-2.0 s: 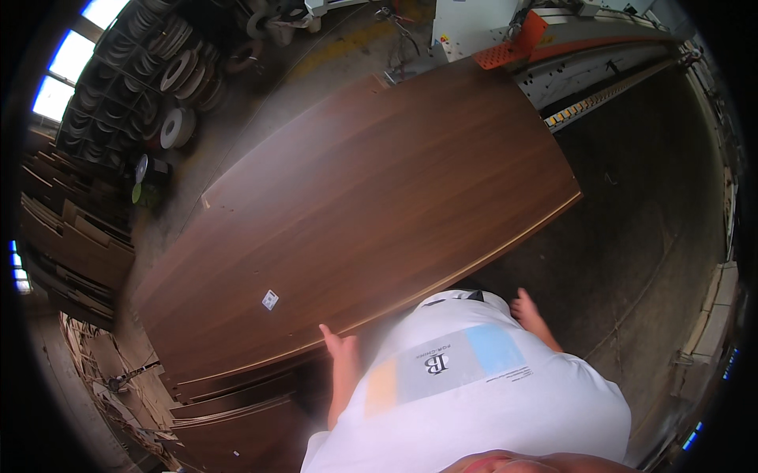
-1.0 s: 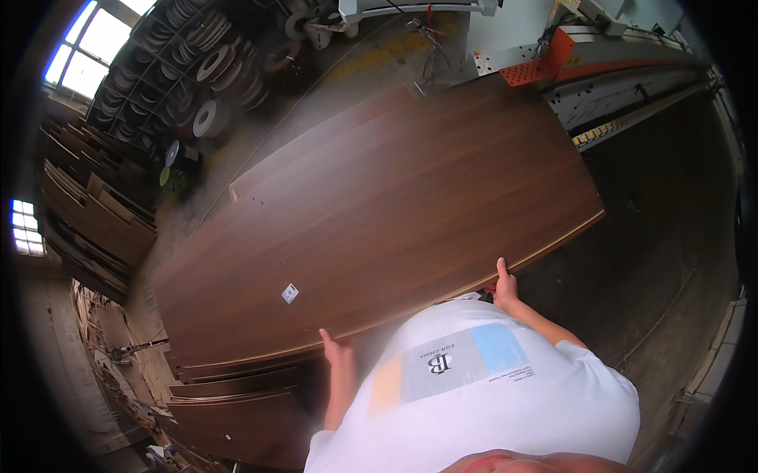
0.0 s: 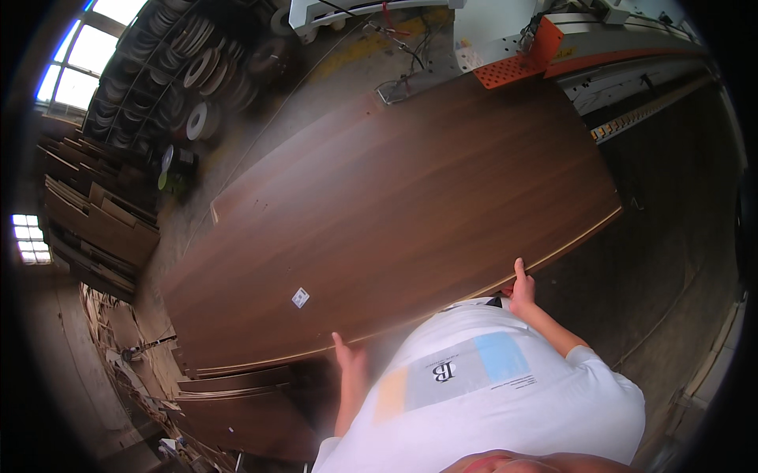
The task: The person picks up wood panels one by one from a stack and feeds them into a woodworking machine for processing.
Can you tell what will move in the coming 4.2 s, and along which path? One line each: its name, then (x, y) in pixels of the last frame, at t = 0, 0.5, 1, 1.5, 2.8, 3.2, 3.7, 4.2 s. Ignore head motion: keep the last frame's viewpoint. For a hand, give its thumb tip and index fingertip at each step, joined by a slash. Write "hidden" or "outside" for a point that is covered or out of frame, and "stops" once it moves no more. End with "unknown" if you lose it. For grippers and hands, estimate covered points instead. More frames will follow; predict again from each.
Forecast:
large brown wood panel with grooved edge: (373, 219) (260, 291) (255, 345) (217, 382) (226, 362) (218, 394) (227, 415) (262, 415)
left hand: (333, 333)/(342, 329) (342, 338)/(354, 332) (325, 367)/(332, 368) (294, 384)/(302, 384) (240, 290)/(223, 285) (242, 335)/(228, 330) (313, 394)/(317, 388) (300, 384)/(304, 381)
right hand: (520, 260)/(509, 269) (537, 256)/(528, 261) (437, 312)/(428, 319) (335, 349)/(342, 352) (420, 332)/(419, 332) (369, 347)/(378, 344) (326, 357)/(336, 354) (344, 344)/(351, 343)

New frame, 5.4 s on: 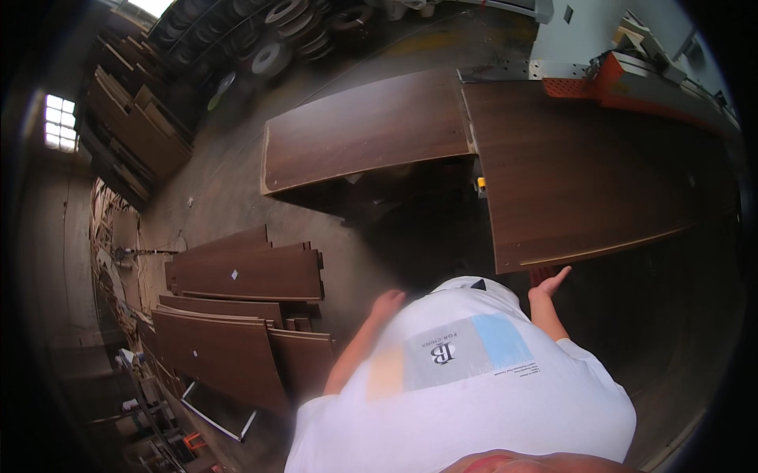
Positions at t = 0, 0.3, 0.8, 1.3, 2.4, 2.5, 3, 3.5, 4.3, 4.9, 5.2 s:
large brown wood panel with grooved edge: (616, 168) (587, 170) (587, 170) (587, 170) hidden hidden hidden hidden hidden hidden hidden
large brown wood panel with square notch: (206, 345) (206, 345) (206, 345) (206, 345) (206, 349) (207, 348) (215, 356) (221, 353) (218, 346) (251, 345) (251, 345)
left hand: (402, 296)/(400, 294) (393, 311)/(392, 309) (387, 347)/(391, 348) (331, 358)/(338, 357) (288, 364)/(294, 360) (295, 363)/(302, 357) (338, 353)/(346, 352) (332, 401)/(352, 401) (330, 377)/(346, 373) (350, 378)/(348, 372) (349, 379)/(351, 376)
right hand: (568, 267)/(548, 260) (511, 271)/(505, 279) (481, 256)/(485, 262) (418, 280)/(423, 282) (394, 299)/(402, 295) (395, 298)/(402, 293) (366, 304)/(372, 298) (372, 287)/(381, 283) (344, 305)/(350, 302) (348, 283)/(356, 276) (340, 285)/(347, 278)

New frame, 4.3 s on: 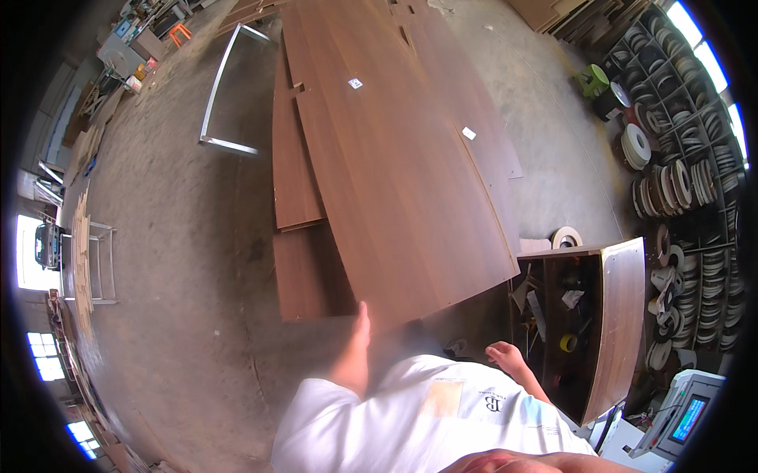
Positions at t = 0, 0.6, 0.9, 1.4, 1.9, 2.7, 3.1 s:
large brown wood panel with square notch: (377, 116) (387, 175) (387, 175) (382, 152) (392, 126) (513, 167) (588, 239)
left hand: (366, 303)/(367, 310) (366, 323)/(371, 317) (362, 320)/(364, 317) (371, 305)/(375, 311) (363, 302)/(367, 313) (494, 323)/(494, 331) (499, 340)/(496, 343)
right hand: (489, 350)/(489, 351) (510, 350)/(510, 349) (509, 343)/(510, 342) (504, 350)/(505, 351) (481, 337)/(478, 339) (547, 298)/(540, 297) (612, 336)/(602, 337)

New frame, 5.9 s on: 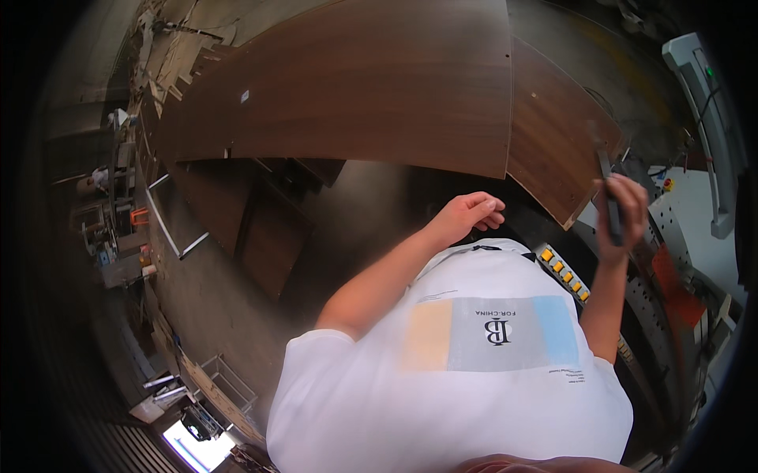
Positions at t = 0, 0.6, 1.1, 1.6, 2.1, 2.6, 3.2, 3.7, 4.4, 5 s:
black-handled knife: (610, 199) (445, 197) (453, 199) (454, 198) (464, 201) (466, 201) (462, 196) (476, 200) (509, 203) (710, 186)
left hand: (488, 201)/(497, 209) (444, 207)/(452, 209) (463, 193)/(467, 199) (466, 190)/(469, 197) (473, 193)/(474, 202) (475, 195)/(476, 205) (476, 189)/(476, 200) (484, 195)/(485, 203) (513, 202)/(523, 194) (483, 230)/(483, 217)
right hand: (604, 196)/(611, 183) (501, 218)/(503, 206) (541, 212)/(563, 190) unknown

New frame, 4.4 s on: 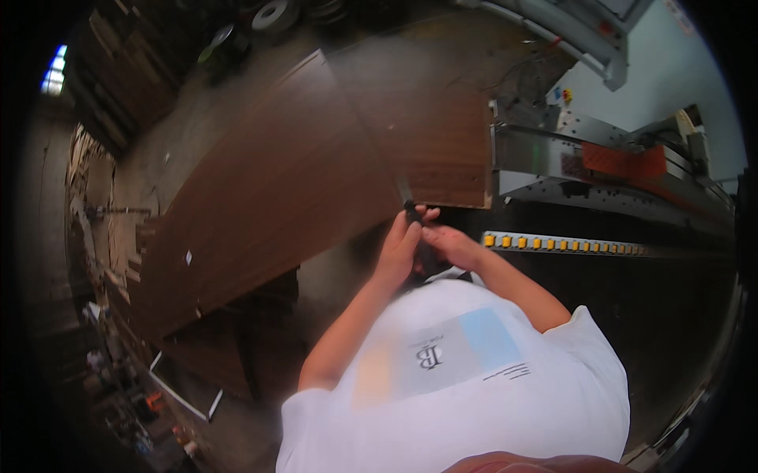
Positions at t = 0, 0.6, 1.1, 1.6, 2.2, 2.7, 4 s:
large brown wood panel with square notch: (243, 207) (243, 207) (243, 207) (243, 207) (243, 207) (243, 207) (193, 243)
black-handled knife: (416, 225) (573, 59) outside outside outside outside hidden
left hand: (415, 222)/(422, 210) (421, 260)/(417, 250) (421, 266)/(416, 259) (419, 268)/(416, 264) (414, 267)/(411, 264) (412, 266)/(409, 262) (218, 303)/(226, 295)
right hand: (428, 230)/(415, 241) (572, 66)/(579, 64) outside outside/(575, 0) (567, 5)/(577, 7) (564, 6)/(572, 6) (381, 151)/(411, 157)

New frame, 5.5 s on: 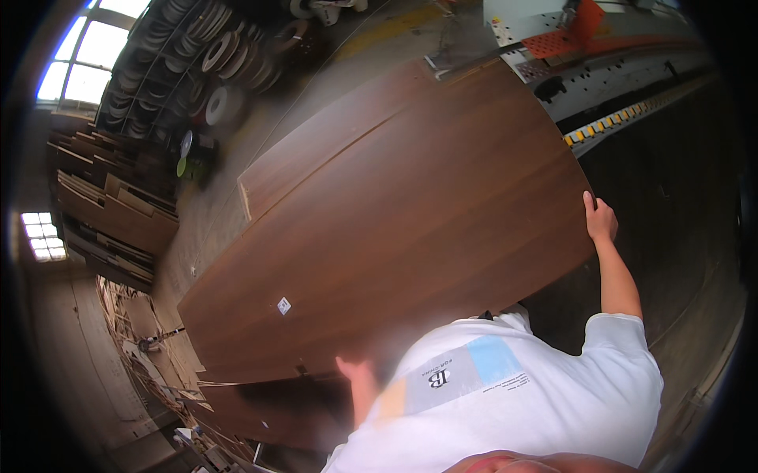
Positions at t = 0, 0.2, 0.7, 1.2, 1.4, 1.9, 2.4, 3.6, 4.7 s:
large brown wood panel with square notch: (355, 242) (393, 221) (415, 200) (373, 223) (370, 223) (381, 218) (342, 241) (347, 276) (437, 226)
left hand: (346, 353)/(347, 347) (347, 333)/(357, 322) (383, 296)/(394, 288) (382, 297)/(396, 290) (380, 302)/(395, 293) (386, 311)/(407, 302) (402, 317)/(413, 309) (347, 357)/(354, 356) (388, 334)/(401, 340)
right hand: (588, 192)/(593, 207) (605, 184)/(610, 197) (624, 184)/(649, 183) (534, 245)/(523, 254) (533, 249)/(519, 257) (551, 253)/(536, 262) (572, 252)/(558, 261) (431, 326)/(435, 327) (494, 286)/(481, 293)

